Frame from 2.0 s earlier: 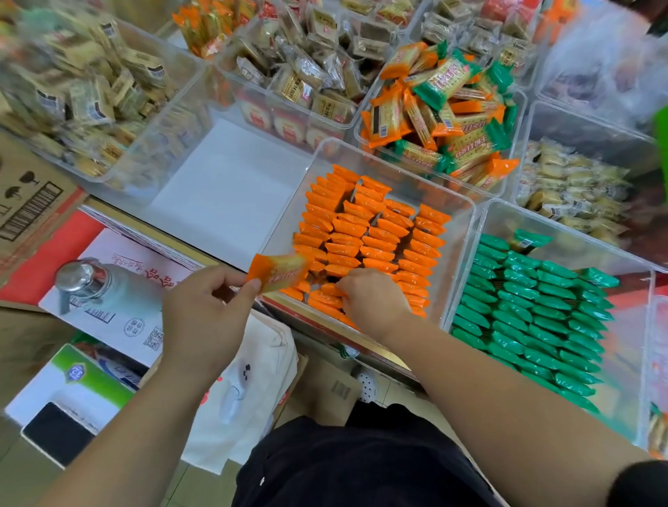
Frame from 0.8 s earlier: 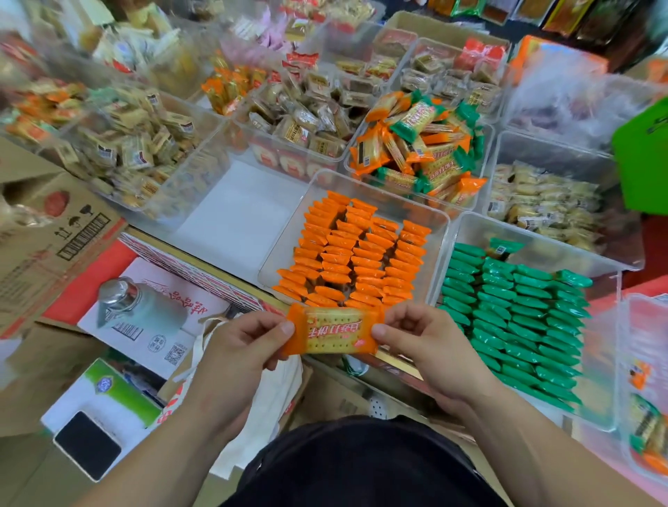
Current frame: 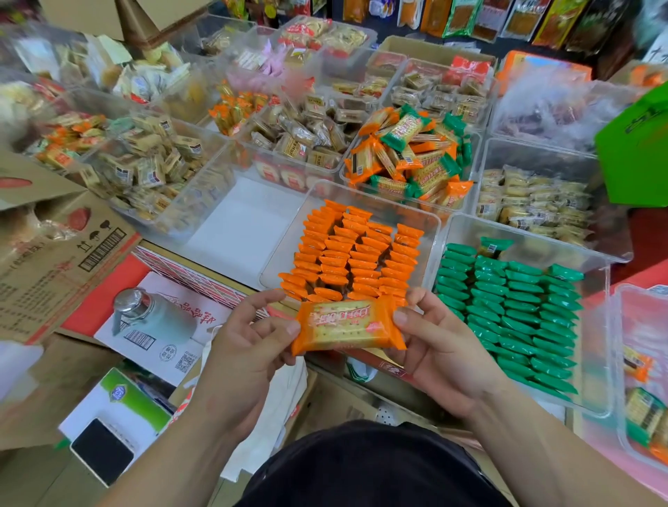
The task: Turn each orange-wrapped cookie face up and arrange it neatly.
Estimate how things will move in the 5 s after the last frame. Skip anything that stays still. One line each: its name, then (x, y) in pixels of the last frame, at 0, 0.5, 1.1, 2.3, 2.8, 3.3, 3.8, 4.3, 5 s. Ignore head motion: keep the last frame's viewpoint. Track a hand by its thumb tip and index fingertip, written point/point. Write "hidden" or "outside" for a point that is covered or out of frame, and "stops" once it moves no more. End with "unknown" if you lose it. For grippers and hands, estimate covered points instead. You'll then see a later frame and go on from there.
orange-wrapped cookie: (348, 326) (340, 325) (349, 304) (334, 283) (333, 287) hidden hidden hidden hidden
orange-wrapped cookie: (333, 279) (333, 279) (333, 279) (333, 261) (288, 237) (286, 285) (315, 320) (341, 325) (350, 335)
left hand: (297, 324)/(294, 303) (293, 318)/(296, 340) (305, 314)/(314, 304) (320, 252)/(320, 255) (264, 241)/(266, 243) (264, 292)/(266, 290) (283, 326)/(287, 328) (296, 322)/(306, 326) (292, 335)/(307, 323)
right hand: (386, 318)/(405, 308) (383, 324)/(400, 341) (380, 281)/(368, 294) (349, 293)/(345, 288) (345, 294)/(342, 297) (341, 297)/(327, 281) (347, 313)/(339, 304) (384, 324)/(380, 323) (392, 325)/(383, 320)

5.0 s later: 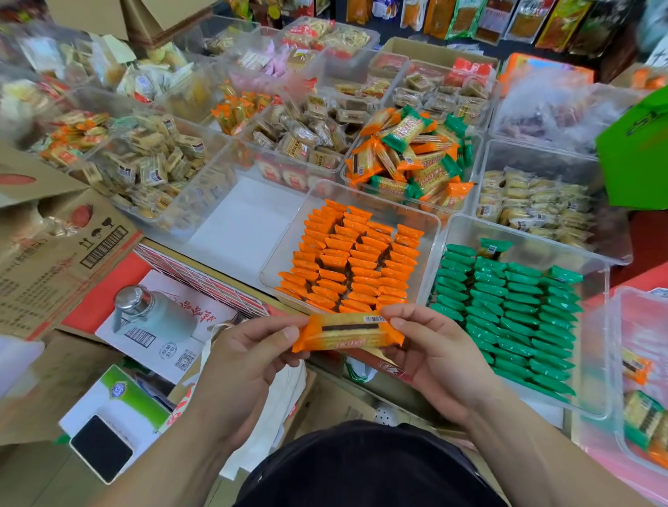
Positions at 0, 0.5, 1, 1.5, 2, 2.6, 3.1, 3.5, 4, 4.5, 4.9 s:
orange-wrapped cookie: (348, 332) (337, 323) (352, 304) (379, 270) (377, 268) (338, 272) hidden hidden hidden hidden hidden
orange-wrapped cookie: (333, 261) (333, 261) (333, 261) (333, 261) (336, 263) (295, 238) (264, 276) (267, 281) (286, 292) (323, 297) (338, 308)
left hand: (290, 332)/(306, 320) (294, 311)/(286, 328) (308, 315)/(316, 302) (333, 269)/(328, 264) (337, 261)/(330, 263) (284, 230)/(283, 234) (251, 284)/(249, 279) (254, 288)/(252, 283) (271, 296)/(272, 292) (296, 302)/(289, 302) (301, 321)/(303, 304)
right hand: (390, 323)/(381, 318) (376, 324)/(397, 341) (386, 277)/(373, 287) (391, 266)/(396, 258) (390, 272)/(392, 261) (346, 273)/(341, 269) (345, 281)/(337, 278) (330, 289)/(333, 270) (339, 282)/(345, 280) (359, 296)/(361, 287) (370, 301)/(367, 304)

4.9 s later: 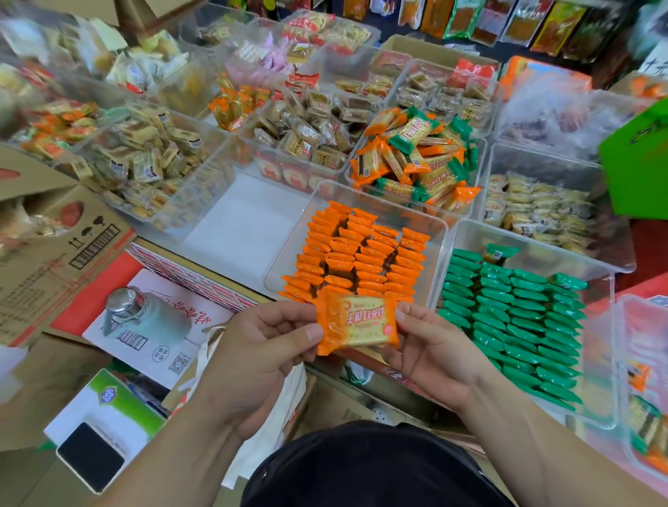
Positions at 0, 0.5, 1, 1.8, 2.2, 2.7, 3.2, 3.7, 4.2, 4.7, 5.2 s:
orange-wrapped cookie: (357, 321) (354, 322) (352, 320) (374, 270) (369, 255) (340, 274) (338, 276) hidden hidden hidden hidden
orange-wrapped cookie: (340, 266) (340, 266) (340, 266) (340, 266) (340, 259) (341, 251) (308, 226) (310, 280) (344, 305) (350, 325) (361, 320)
left hand: (322, 338)/(319, 317) (293, 339)/(311, 322) (304, 307)/(312, 317) (330, 282)/(340, 269) (336, 266)/(334, 255) (332, 246)/(333, 246) (289, 229)/(289, 230) (288, 286)/(286, 290) (315, 315)/(312, 295) (307, 331)/(312, 327) (311, 330)/(322, 309)
right hand: (388, 313)/(384, 316) (398, 317)/(393, 306) (388, 314)/(409, 330) (393, 268)/(401, 254) (377, 265)/(375, 249) (360, 283)/(347, 268) (354, 287)/(346, 285) (357, 277)/(351, 277) (378, 303)/(381, 307) (387, 314)/(388, 321) (402, 329)/(386, 312)

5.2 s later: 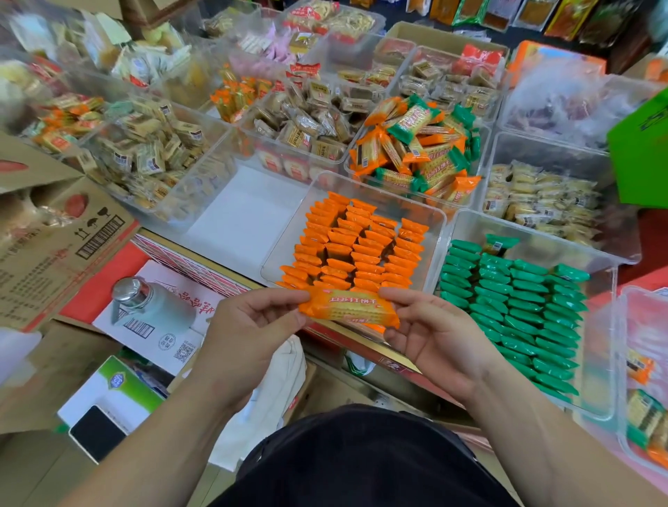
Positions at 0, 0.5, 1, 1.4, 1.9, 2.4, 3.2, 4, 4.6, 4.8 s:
orange-wrapped cookie: (349, 307) (341, 311) (363, 283) (367, 234) (350, 253) (338, 263) hidden hidden hidden hidden
orange-wrapped cookie: (338, 250) (338, 250) (338, 250) (338, 250) (338, 250) (340, 229) (302, 255) (368, 297) (372, 307) (373, 306)
left hand: (299, 316)/(309, 296) (301, 304)/(294, 318) (319, 293)/(329, 286) (321, 243)/(323, 234) (331, 245)/(329, 243) (330, 217)/(328, 222) (277, 262)/(280, 262) (323, 292)/(329, 292) (314, 314)/(329, 302) (317, 307)/(330, 295)
right hand: (390, 317)/(375, 299) (382, 300)/(387, 315) (397, 263)/(383, 276) (382, 234)/(382, 218) (363, 261)/(356, 247) (349, 271)/(347, 259) (348, 260)/(342, 255) (404, 310)/(406, 313) (414, 316)/(416, 308) (418, 327)/(406, 307)

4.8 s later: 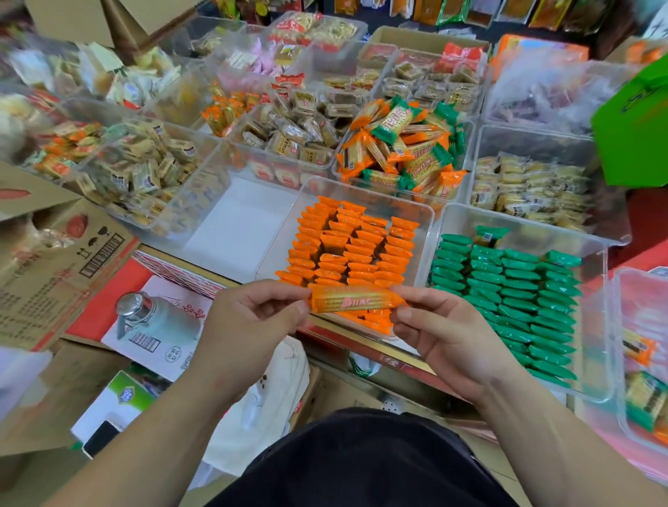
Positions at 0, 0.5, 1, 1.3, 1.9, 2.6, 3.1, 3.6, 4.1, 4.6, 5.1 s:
orange-wrapped cookie: (355, 300) (350, 315) (355, 278) (361, 229) (334, 238) hidden hidden hidden hidden hidden hidden
orange-wrapped cookie: (334, 240) (334, 240) (334, 240) hidden hidden hidden (335, 229) (367, 219) (369, 233) (363, 264) (354, 283)
left hand: (301, 305)/(312, 292) (304, 303)/(301, 313) (312, 289)/(322, 278) (324, 276)/(325, 257) (334, 275)/(329, 252) (328, 258)/(328, 235) (332, 259)/(334, 239) (332, 248)/(336, 244) (325, 238)/(337, 239) (324, 272)/(321, 272) (306, 285)/(309, 282)
right hand: (399, 318)/(388, 300) (388, 299)/(364, 305) (390, 265)/(382, 271) (372, 230)/(382, 212) (343, 243)/(336, 235) (346, 236)/(339, 230) (347, 228)/(351, 228) (379, 220)/(386, 223) (387, 240)/(396, 238) (408, 263)/(409, 270) (401, 287)/(404, 294)

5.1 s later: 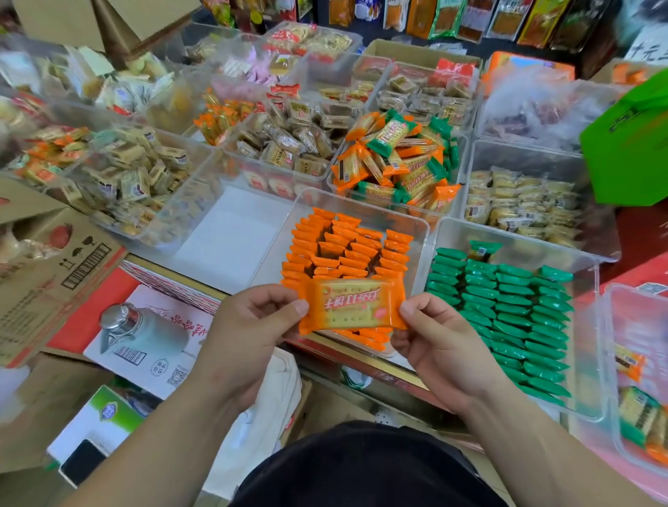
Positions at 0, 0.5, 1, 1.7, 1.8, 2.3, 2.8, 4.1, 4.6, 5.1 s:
orange-wrapped cookie: (352, 304) (362, 319) (348, 341) (355, 291) (359, 274) (338, 234) (330, 244) hidden hidden hidden
orange-wrapped cookie: hidden hidden hidden (331, 240) (331, 240) hidden hidden (332, 232) (359, 215) (379, 241)
left hand: (302, 305)/(305, 302) (305, 324)/(319, 313) (301, 328)/(296, 347) (316, 305)/(326, 289) (317, 293)/(323, 274) (336, 285)/(323, 255) (330, 280)/(322, 254) (333, 275)/(327, 246) stops
right hand: (401, 312)/(403, 316) (403, 327)/(394, 313) (390, 329)/(410, 342) (390, 279)/(384, 283) (386, 270)/(390, 263) (346, 231)/(345, 222) (337, 239)/(333, 232) (340, 240)/(343, 245) (381, 220)/(383, 226) (402, 249)/(401, 257)

